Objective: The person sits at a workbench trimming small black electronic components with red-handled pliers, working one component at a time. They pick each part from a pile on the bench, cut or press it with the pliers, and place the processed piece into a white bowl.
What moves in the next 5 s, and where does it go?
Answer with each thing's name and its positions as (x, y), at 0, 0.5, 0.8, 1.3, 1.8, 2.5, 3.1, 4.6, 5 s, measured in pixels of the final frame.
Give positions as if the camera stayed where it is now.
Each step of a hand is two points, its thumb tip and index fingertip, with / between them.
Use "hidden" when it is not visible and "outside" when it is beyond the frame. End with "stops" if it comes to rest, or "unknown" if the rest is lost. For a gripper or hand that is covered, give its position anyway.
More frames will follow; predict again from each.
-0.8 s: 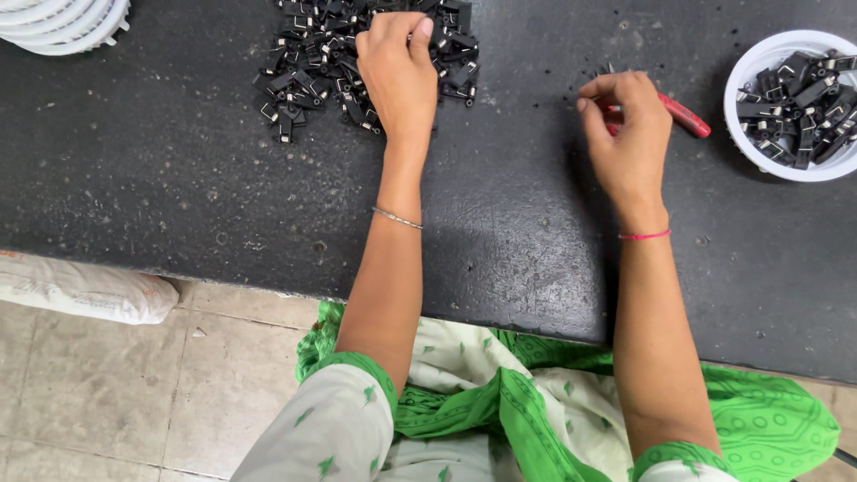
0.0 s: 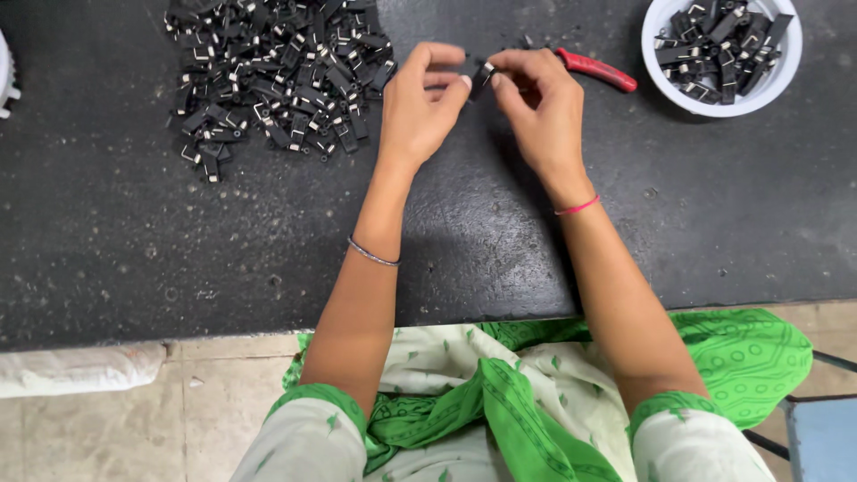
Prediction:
red-handled pliers: (562, 64) (562, 64) (562, 64) (562, 64) (547, 72) (491, 85) (490, 86) (544, 66) (555, 66)
small black component with metal clip: (479, 79) (471, 72) (474, 81) (449, 77) (424, 73) (404, 67) (407, 69) (416, 78) (438, 83)
left hand: (465, 75)/(456, 53) (474, 71)/(476, 56) (471, 70)/(475, 60) (458, 60)/(462, 57) (455, 57)/(459, 51) (432, 47)/(440, 39) (438, 53)/(448, 46) (452, 64)/(461, 60) (468, 76)/(471, 74)
right hand: (499, 78)/(498, 61) (489, 79)/(496, 74) (489, 85)/(497, 81) (504, 71)/(499, 68) (526, 103)/(575, 48) (470, 96)/(486, 48) (469, 99)/(484, 43) (512, 74)/(535, 29) (504, 69)/(505, 60)

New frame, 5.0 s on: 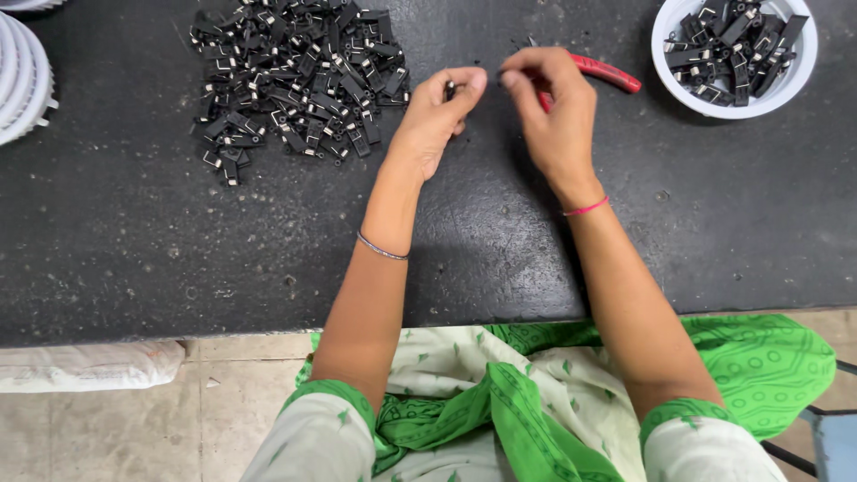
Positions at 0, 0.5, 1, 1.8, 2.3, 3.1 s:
small black component with metal clip: (450, 90) (464, 89) (477, 95) (486, 86) hidden hidden
left hand: (479, 82)/(483, 80) (465, 78)/(470, 59) (475, 81)/(481, 69) (490, 84)/(489, 56) (337, 36)/(310, 3) (387, 55)/(393, 38)
right hand: (514, 74)/(515, 65) (512, 74)/(504, 64) (501, 81)/(509, 67) (510, 80)/(532, 72) (798, 28)/(816, 39) (550, 65)/(548, 62)

